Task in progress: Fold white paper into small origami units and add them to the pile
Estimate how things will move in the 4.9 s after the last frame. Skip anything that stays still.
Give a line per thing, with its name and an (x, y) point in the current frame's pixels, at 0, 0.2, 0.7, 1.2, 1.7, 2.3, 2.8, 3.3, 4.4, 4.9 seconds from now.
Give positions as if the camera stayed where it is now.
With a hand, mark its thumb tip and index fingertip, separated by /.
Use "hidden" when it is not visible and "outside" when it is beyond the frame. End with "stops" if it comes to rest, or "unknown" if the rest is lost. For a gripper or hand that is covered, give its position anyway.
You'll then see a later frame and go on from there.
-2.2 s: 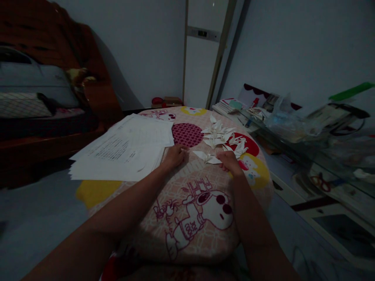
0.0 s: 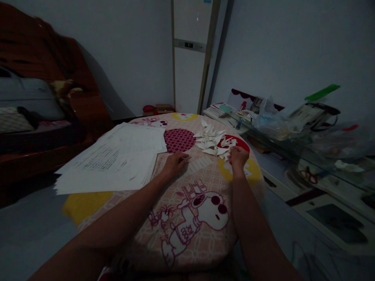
square white paper sheet with writing: (155, 141) (155, 141) (155, 141) (155, 141) (155, 141) (155, 140) (154, 141) (155, 141) (185, 151) (188, 166)
left hand: (186, 161)/(189, 157) (187, 162)/(189, 159) (182, 161)/(183, 164) (151, 150)/(151, 145) (161, 150)/(153, 147) (157, 150)/(153, 146) (158, 150)/(153, 147) (155, 148)/(153, 148) (177, 163)/(180, 163) (180, 180)/(178, 181)
right hand: (232, 148)/(231, 146) (232, 145)/(228, 146) (187, 170)/(190, 175) (187, 170)/(190, 175) (187, 170)/(190, 175) (187, 170)/(191, 175) (187, 170)/(190, 175) (187, 170)/(191, 175) (191, 164)/(190, 149) (202, 179)/(212, 178)

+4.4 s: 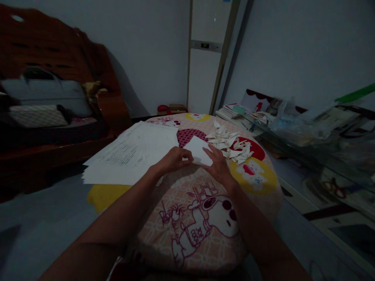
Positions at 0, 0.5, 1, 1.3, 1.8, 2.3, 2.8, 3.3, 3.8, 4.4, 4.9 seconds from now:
square white paper sheet with writing: (198, 151) (201, 167) (196, 173) (195, 172) (195, 171) (195, 172) (199, 172) (206, 171) (208, 171) (201, 168) (208, 172)
left hand: (190, 163)/(192, 163) (192, 179)/(190, 181) (191, 171)/(182, 175) (187, 169)/(182, 173) (187, 168)/(183, 169) (186, 167)/(183, 167) (192, 168)/(199, 166) (199, 174)/(204, 169) (200, 179)/(206, 171) (201, 180)/(203, 172) (201, 179)/(206, 169)
right hand: (203, 164)/(202, 149) (214, 180)/(224, 180) (211, 170)/(213, 174) (209, 168)/(210, 170) (208, 166)/(210, 168) (208, 166)/(209, 168) (207, 165)/(209, 168) (222, 168)/(219, 168) (222, 172)/(219, 170) (207, 178)/(205, 179) (224, 177)/(224, 177)

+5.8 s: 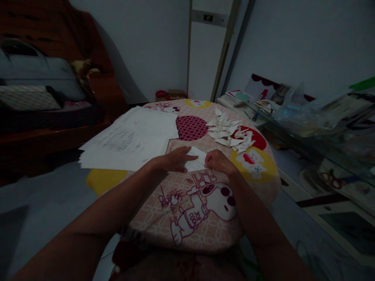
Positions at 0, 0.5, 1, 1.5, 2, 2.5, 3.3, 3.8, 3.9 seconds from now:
square white paper sheet with writing: (196, 159) (193, 161) (192, 161) (192, 162) (193, 161) (192, 162) (193, 163) (199, 167) (199, 168)
left hand: (186, 171)/(196, 158) (170, 174)/(190, 156) (183, 158)/(191, 148) (190, 157)/(196, 148) (187, 150)/(192, 141) (188, 150)/(191, 142) (185, 144)/(192, 140) (180, 177)/(198, 160) (183, 176)/(199, 162)
right hand: (207, 166)/(206, 166) (207, 166)/(207, 166) (208, 166)/(206, 166) (197, 169)/(198, 166) (203, 161)/(204, 155) (205, 161)/(203, 153) (214, 154)/(216, 154) (217, 156)/(219, 158) (216, 156)/(219, 158)

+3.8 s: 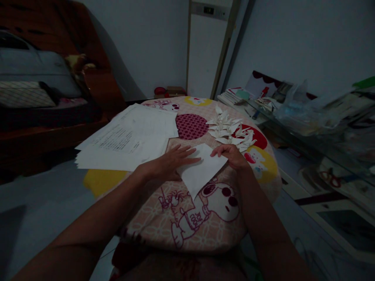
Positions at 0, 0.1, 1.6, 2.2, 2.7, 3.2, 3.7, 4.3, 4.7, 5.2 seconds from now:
square white paper sheet with writing: (199, 167) (200, 167) (203, 160) (201, 161) (201, 161) (201, 161) (202, 161) (204, 162) (205, 161) (202, 160)
right hand: (217, 156)/(220, 157) (217, 156)/(220, 157) (213, 165)/(222, 170) (215, 163)/(216, 168) (215, 163)/(216, 167) (215, 163)/(216, 167) (215, 163)/(216, 166) (215, 163)/(216, 165) (218, 163)/(219, 166) (207, 169)/(203, 171)

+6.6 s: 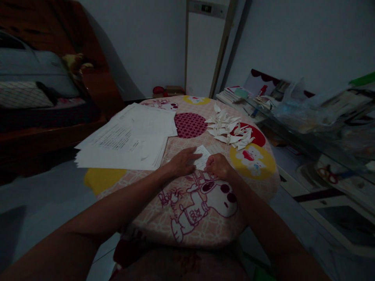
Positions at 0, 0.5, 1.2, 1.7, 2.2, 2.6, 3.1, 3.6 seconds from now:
square white paper sheet with writing: (202, 158) (199, 158) (202, 159) (202, 161) (203, 156) (202, 146) (199, 163) (201, 165)
left hand: (193, 167)/(201, 156) (176, 163)/(189, 155) (188, 153)/(192, 149) (189, 162)/(195, 147) (192, 156)/(193, 145) (190, 151)/(190, 149) (186, 157)/(180, 161) (194, 165)/(202, 162)
right hand: (205, 170)/(207, 170) (205, 170)/(207, 169) (213, 156)/(214, 157) (212, 162)/(211, 158) (214, 157)/(215, 152) (219, 150)/(218, 148) (215, 160)/(215, 156) (216, 162)/(213, 153)

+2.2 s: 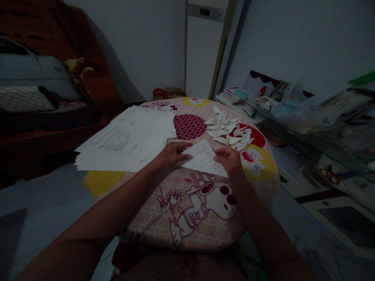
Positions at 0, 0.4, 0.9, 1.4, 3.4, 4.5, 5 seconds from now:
square white paper sheet with writing: (202, 158) (201, 148) (198, 165) (200, 166) (201, 160) stops
left hand: (191, 157)/(192, 147) (189, 152)/(190, 151) (186, 159)/(179, 163) (193, 167)/(202, 163) (187, 156)/(183, 160) (184, 152)/(179, 154) (184, 152)/(178, 154)
right hand: (213, 158)/(214, 153) (219, 152)/(218, 150) (215, 161)/(214, 158) (215, 163)/(212, 154) (215, 161)/(217, 164) (217, 156)/(218, 160) (217, 156)/(217, 161)

